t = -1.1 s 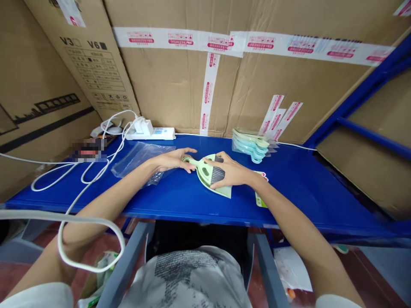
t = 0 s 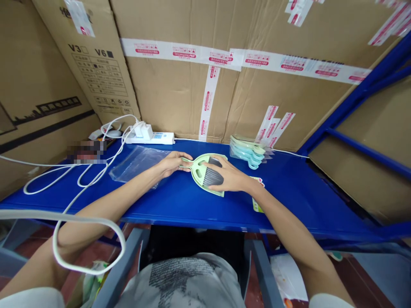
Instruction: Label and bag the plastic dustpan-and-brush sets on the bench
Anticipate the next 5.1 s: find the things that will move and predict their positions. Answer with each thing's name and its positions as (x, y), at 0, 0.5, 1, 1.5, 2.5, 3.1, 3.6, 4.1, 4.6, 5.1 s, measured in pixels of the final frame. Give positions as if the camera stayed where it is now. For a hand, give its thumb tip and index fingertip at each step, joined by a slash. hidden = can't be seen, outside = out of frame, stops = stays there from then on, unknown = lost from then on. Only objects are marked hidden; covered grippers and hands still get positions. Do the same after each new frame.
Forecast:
green hand brush with grey bristles: (203, 172) (205, 172) (205, 172) (204, 172) (201, 177) (207, 180) (207, 182) (207, 181) (209, 181) (203, 182)
yellow-green label card: (258, 200) (258, 200) (258, 200) (258, 200) (256, 198) (229, 163) (217, 174) (216, 175) (216, 175) (213, 177)
left hand: (196, 165)/(192, 160) (196, 166)/(191, 160) (196, 166)/(192, 159) (195, 166)/(192, 160) (192, 170)/(199, 171) (194, 178)/(198, 171) (201, 174)/(205, 174) (200, 172)/(205, 172) (198, 165)/(200, 158) (195, 166)/(198, 156)
right hand: (210, 189)/(202, 163) (220, 189)/(209, 162) (221, 187)/(214, 169) (222, 186)/(218, 171) (255, 190)/(252, 186) (236, 161)/(238, 161) (224, 175)/(228, 176) (222, 174)/(224, 173) (225, 169)/(226, 171) (220, 163)/(215, 167)

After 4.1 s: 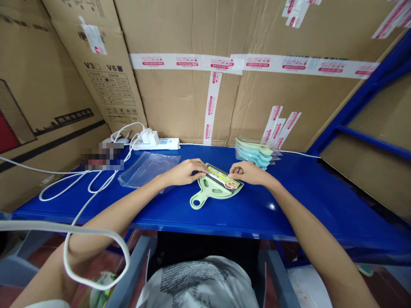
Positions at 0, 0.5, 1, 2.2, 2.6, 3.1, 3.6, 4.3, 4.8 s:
green plastic dustpan: (216, 187) (217, 186) (211, 186) hidden (227, 166) (229, 166) (228, 172) (205, 193) (218, 161)
green hand brush with grey bristles: (214, 185) (215, 185) (209, 185) hidden (225, 164) (225, 165) (225, 172) (202, 192) (216, 159)
yellow-green label card: (223, 178) (222, 179) (219, 181) hidden (235, 163) (238, 162) (237, 166) (217, 182) (231, 159)
clear plastic bag: (148, 169) (148, 169) (148, 169) (173, 186) (170, 192) (189, 202) (195, 207) (201, 199) (212, 162)
left hand: (206, 175)/(211, 176) (203, 169)/(205, 162) (201, 170)/(203, 160) (179, 169)/(189, 164) (176, 174)/(177, 174) (195, 181)/(196, 182) (206, 187)/(209, 185) (212, 183)/(212, 175) (184, 138)/(184, 139)
right hand: (229, 177)/(231, 176) (232, 172)/(233, 174) (226, 165)/(221, 170) unknown

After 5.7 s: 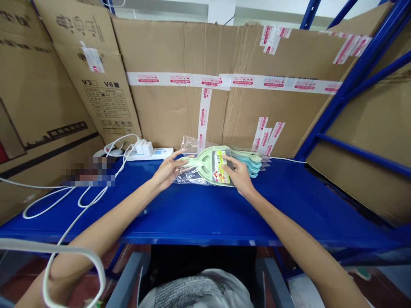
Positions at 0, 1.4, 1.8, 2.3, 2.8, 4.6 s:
green plastic dustpan: (209, 166) (211, 166) (208, 163) (208, 164) (207, 164) (260, 149)
green hand brush with grey bristles: (207, 164) (208, 165) (206, 161) (205, 163) (205, 162) (260, 147)
yellow-green label card: (220, 166) (220, 165) (216, 162) (217, 165) (216, 163) (259, 141)
clear plastic bag: (203, 163) (208, 169) (213, 164) (214, 166) (214, 165) (258, 146)
left hand: (188, 161)/(188, 151) (186, 163)/(192, 162) (182, 159)/(187, 159) (182, 159)/(184, 160) (182, 157)/(186, 158) (186, 159)/(193, 163)
right hand: (222, 165)/(220, 156) (227, 158)/(225, 159) (234, 156)/(235, 152) (226, 161)/(225, 157) (219, 169)/(219, 156) (261, 135)/(259, 138)

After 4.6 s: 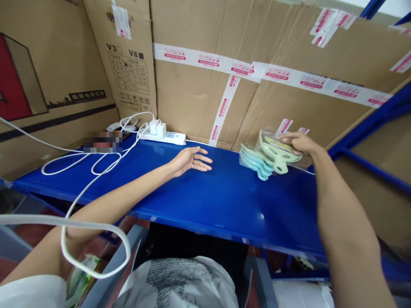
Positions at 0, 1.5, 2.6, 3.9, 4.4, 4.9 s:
green plastic dustpan: (277, 151) (261, 152) (260, 151) (265, 157) stops
green hand brush with grey bristles: (277, 149) (261, 149) (261, 150) (265, 155) stops
clear plastic bag: (276, 147) (260, 149) (260, 149) (264, 154) stops
left hand: (201, 147)/(208, 152) (207, 157)/(210, 162) (203, 160)/(206, 157) (202, 160)/(206, 160) (201, 164)/(205, 165) (203, 166)/(207, 167)
right hand: (282, 136)/(278, 139) (258, 165)/(268, 158) (267, 159)/(272, 153) (249, 172)/(246, 167) (217, 209)/(209, 182) (214, 219)/(203, 191)

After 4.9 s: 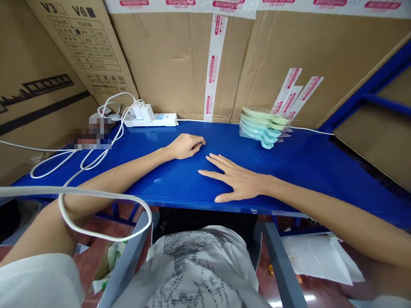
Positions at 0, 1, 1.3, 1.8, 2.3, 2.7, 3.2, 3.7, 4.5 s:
left hand: (200, 145)/(205, 146) (204, 151)/(201, 153) (204, 153)/(195, 157) (206, 154)/(218, 142) (201, 149)/(219, 136) (200, 149)/(213, 141) (201, 148)/(223, 141) (202, 148)/(225, 142) (198, 143)/(214, 136)
right hand: (218, 196)/(202, 170) (234, 151)/(230, 151) (232, 153)/(236, 155) (236, 151)/(222, 141) (241, 147)/(226, 134) (264, 127)/(263, 109) (268, 127)/(270, 112) (249, 145)/(236, 133) (247, 147)/(232, 136)

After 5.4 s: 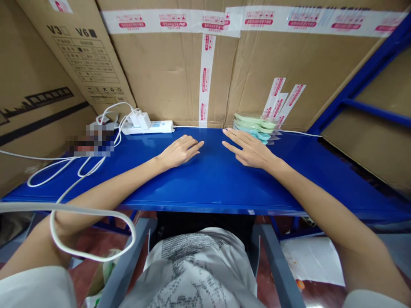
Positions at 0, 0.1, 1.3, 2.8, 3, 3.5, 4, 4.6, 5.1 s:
green plastic dustpan: (255, 121) (255, 121) (255, 121) (255, 121) (255, 121) (255, 121) (247, 122) (254, 114) (221, 104)
green hand brush with grey bristles: (255, 120) (255, 120) (255, 120) (255, 120) (255, 120) (255, 120) (247, 120) (254, 112) (226, 102)
clear plastic bag: (254, 119) (254, 119) (254, 119) (254, 119) (254, 119) (254, 119) (246, 119) (252, 112) (213, 103)
bagged green dustpan-and-brush set: (254, 127) (254, 127) (254, 127) (254, 127) (254, 127) (254, 127) (249, 127) (254, 122) (228, 130)
left hand: (195, 150)/(205, 143) (196, 151)/(203, 146) (205, 167)/(217, 167) (215, 166)/(216, 165) (203, 149)/(202, 148) (190, 128)/(188, 137) (185, 121)/(181, 139) (188, 125)/(187, 147) (185, 126)/(186, 123)
right hand: (238, 151)/(220, 142) (239, 152)/(220, 142) (224, 154)/(213, 147) (223, 145)/(221, 149) (249, 125)/(245, 129) (320, 101)/(310, 113) (258, 128)/(265, 122) (269, 121)/(275, 119) (263, 123)/(274, 118)

